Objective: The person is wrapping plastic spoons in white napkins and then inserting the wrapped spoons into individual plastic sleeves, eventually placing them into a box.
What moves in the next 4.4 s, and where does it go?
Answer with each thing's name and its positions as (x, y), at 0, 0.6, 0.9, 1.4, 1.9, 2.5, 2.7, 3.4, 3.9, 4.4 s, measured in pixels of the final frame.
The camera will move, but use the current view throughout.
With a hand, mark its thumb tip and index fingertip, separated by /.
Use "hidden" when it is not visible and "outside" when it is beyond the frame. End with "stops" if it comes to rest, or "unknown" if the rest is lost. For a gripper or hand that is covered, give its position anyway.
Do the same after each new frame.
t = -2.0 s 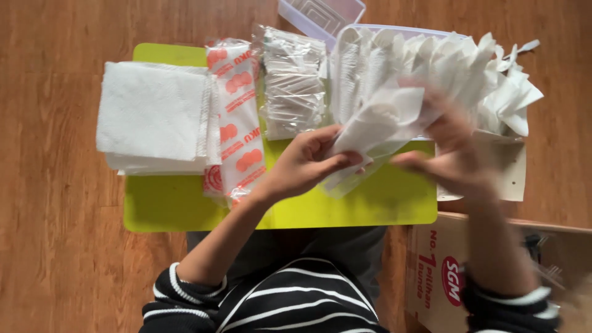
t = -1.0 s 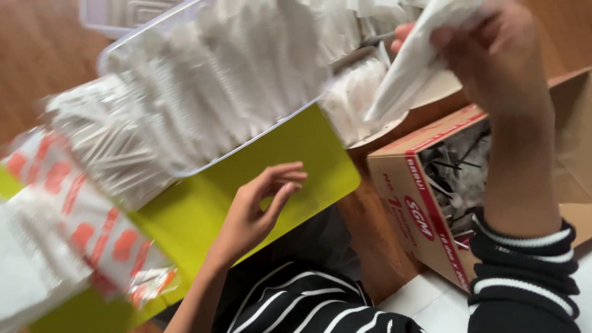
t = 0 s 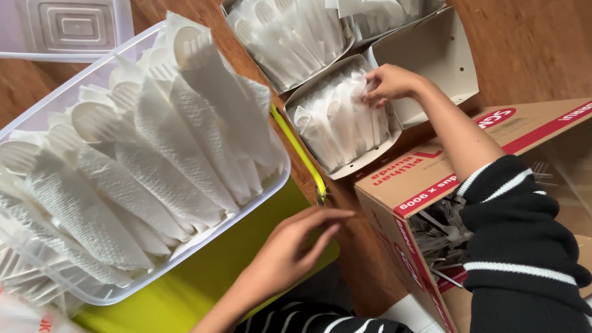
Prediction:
left hand: (337, 231)/(354, 216) (343, 145)/(356, 111) (335, 148)/(357, 115) (406, 204)/(404, 198) outside outside outside outside outside (111, 324)/(71, 296)
right hand: (364, 101)/(365, 99) (368, 93)/(365, 87) (368, 79)/(374, 78) (392, 46)/(395, 36) (330, 294)/(314, 287) outside outside outside outside outside

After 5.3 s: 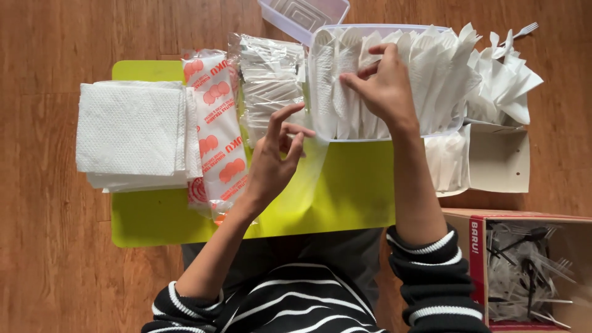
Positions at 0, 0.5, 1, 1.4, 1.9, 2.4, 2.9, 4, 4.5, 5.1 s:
clear plastic sleeve: (303, 171) (310, 151) (323, 159) (317, 153) (315, 166) (311, 161) (312, 154) (309, 185) (306, 177) (305, 172)
napkin-wrapped spoon and fork: (372, 93) (389, 69) (352, 134) (360, 158) (465, 96) (449, 78) (449, 86) (341, 106) (312, 133) (304, 148)
left hand: (302, 136)/(299, 107) (299, 131)/(320, 123) (346, 162)/(337, 150) (334, 164)/(332, 156) (318, 163)/(300, 133) (314, 169)/(289, 134) (305, 163)/(300, 143) (315, 171)/(296, 128) (304, 158)/(294, 125) (305, 160)/(321, 161)
right hand: (340, 77)/(370, 54) (379, 82)/(383, 75) (347, 157)/(353, 143) (337, 175)/(346, 132) (484, 92)/(522, 66) (469, 72)/(513, 22) (451, 87)/(500, 40) (332, 141)/(336, 98) (322, 126)/(328, 112) (314, 136)/(314, 121)

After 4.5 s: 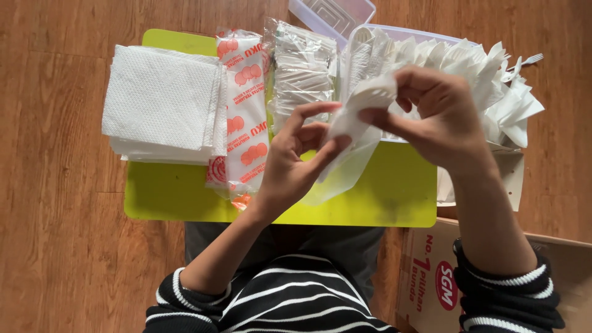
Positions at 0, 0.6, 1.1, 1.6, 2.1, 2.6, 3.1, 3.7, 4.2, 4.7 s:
clear plastic sleeve: (344, 162) (336, 159) (332, 156) (323, 157) (280, 176) (281, 160) (284, 168) (282, 168) (248, 151) (270, 156)
napkin-wrapped spoon and fork: (356, 120) (338, 136) (327, 147) (317, 147) (276, 164) (279, 152) (282, 160) (280, 162) (242, 148) (264, 153)
left hand: (346, 143)/(338, 110) (339, 147)/(351, 151) (342, 148)/(347, 146) (330, 150)/(341, 135) (285, 169)/(294, 163) (290, 162)/(296, 150) (292, 166)/(302, 153) (290, 167)/(300, 156) (251, 140)/(261, 132) (257, 137)/(283, 138)
right hand: (366, 114)/(375, 101) (351, 124)/(353, 110) (351, 123)/(350, 110) (337, 113)/(338, 102) (325, 133)/(319, 100) (308, 136)/(309, 129) (315, 143)/(320, 138) (313, 142)/(318, 137) (314, 139)/(314, 136) (310, 135)/(316, 136)

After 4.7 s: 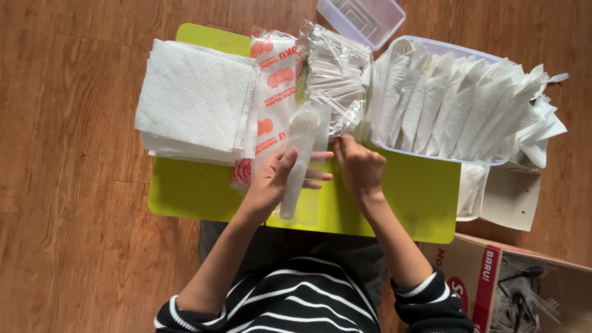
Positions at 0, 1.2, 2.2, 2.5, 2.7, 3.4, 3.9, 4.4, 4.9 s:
clear plastic sleeve: (303, 165) (327, 181) (328, 162) (331, 154) (334, 152) (369, 98) (380, 87) (470, 106) outside
napkin-wrapped spoon and fork: (298, 161) (325, 173) (328, 155) (331, 149) (334, 147) (364, 100) (376, 87) (467, 109) outside
paper-wrapped toothpick: (339, 133) (356, 160) (354, 150) hidden hidden hidden hidden hidden hidden
left hand: (293, 146)/(316, 147) (325, 179)/(339, 168) (331, 156)/(346, 141) (333, 154)/(352, 137) (338, 148)/(351, 148) (348, 115)/(363, 87) (357, 98)/(368, 71) (411, 126)/(421, 96) (471, 166)/(494, 137)
right hand: (336, 142)/(342, 144) (374, 149)/(373, 153) (357, 145)/(374, 144) (373, 139)/(385, 141) (369, 145)/(385, 143) (401, 114)/(405, 111) (411, 82)/(416, 89) (440, 130)/(458, 154) (571, 165)/(556, 153)

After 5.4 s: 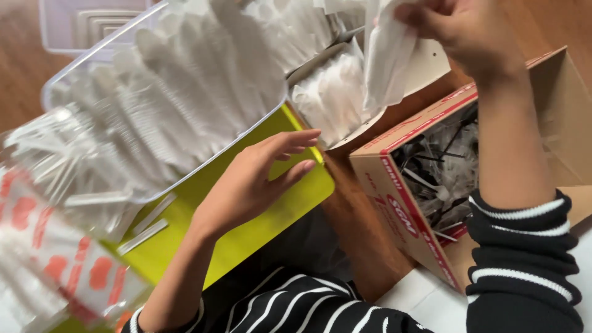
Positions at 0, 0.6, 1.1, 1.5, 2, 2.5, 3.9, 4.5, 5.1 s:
clear plastic sleeve: (388, 51) (359, 82) (362, 74) (362, 74) hidden hidden hidden hidden hidden
napkin-wrapped spoon and fork: (387, 51) (359, 82) (362, 74) (362, 74) hidden hidden hidden hidden hidden
paper tray of sleeved cutlery: (336, 97) (336, 97) (336, 97) (336, 97) (336, 97) (338, 97) (338, 106) (378, 75) (390, 66)
empty paper tray: (426, 60) (426, 60) (426, 60) (426, 60) (426, 60) (426, 60) (407, 49) outside (410, 27)
SGM cardboard box: (472, 176) (472, 176) (472, 176) (479, 165) (484, 171) stops
left hand: (313, 168)/(320, 136) (353, 124)/(351, 113) (380, 120)/(370, 111) (399, 156)/(389, 149) (362, 147)/(355, 152) (292, 79)/(289, 83) (300, 112)/(298, 104) (353, 89)/(328, 88) (346, 22)/(346, 27)
right hand: (402, 15)/(398, 9) (357, 71)/(351, 68) (356, 55)/(359, 37) (409, 133)/(411, 96) (412, 25)/(410, 7) (380, 115)/(392, 121) (404, 92)/(415, 94) (514, 47)/(502, 54) (437, 108)/(473, 43)

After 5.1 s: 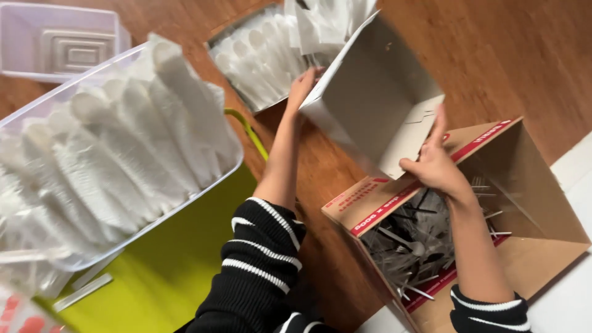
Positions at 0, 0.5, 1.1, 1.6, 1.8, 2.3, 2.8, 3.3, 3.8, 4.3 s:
paper tray of sleeved cutlery: (366, 108) (377, 101) stops
empty paper tray: (375, 97) (320, 162) (308, 155) (305, 143) (301, 160) stops
left hand: (321, 66)/(324, 69) (310, 90)/(302, 107) (300, 122)/(301, 118) (299, 118)/(298, 111) (324, 124)/(320, 120) outside outside outside outside outside
right hand: (406, 161)/(441, 104) (359, 188)/(365, 165) (334, 186)/(332, 183) (341, 186)/(330, 177) (372, 159)/(362, 148) outside outside outside outside outside

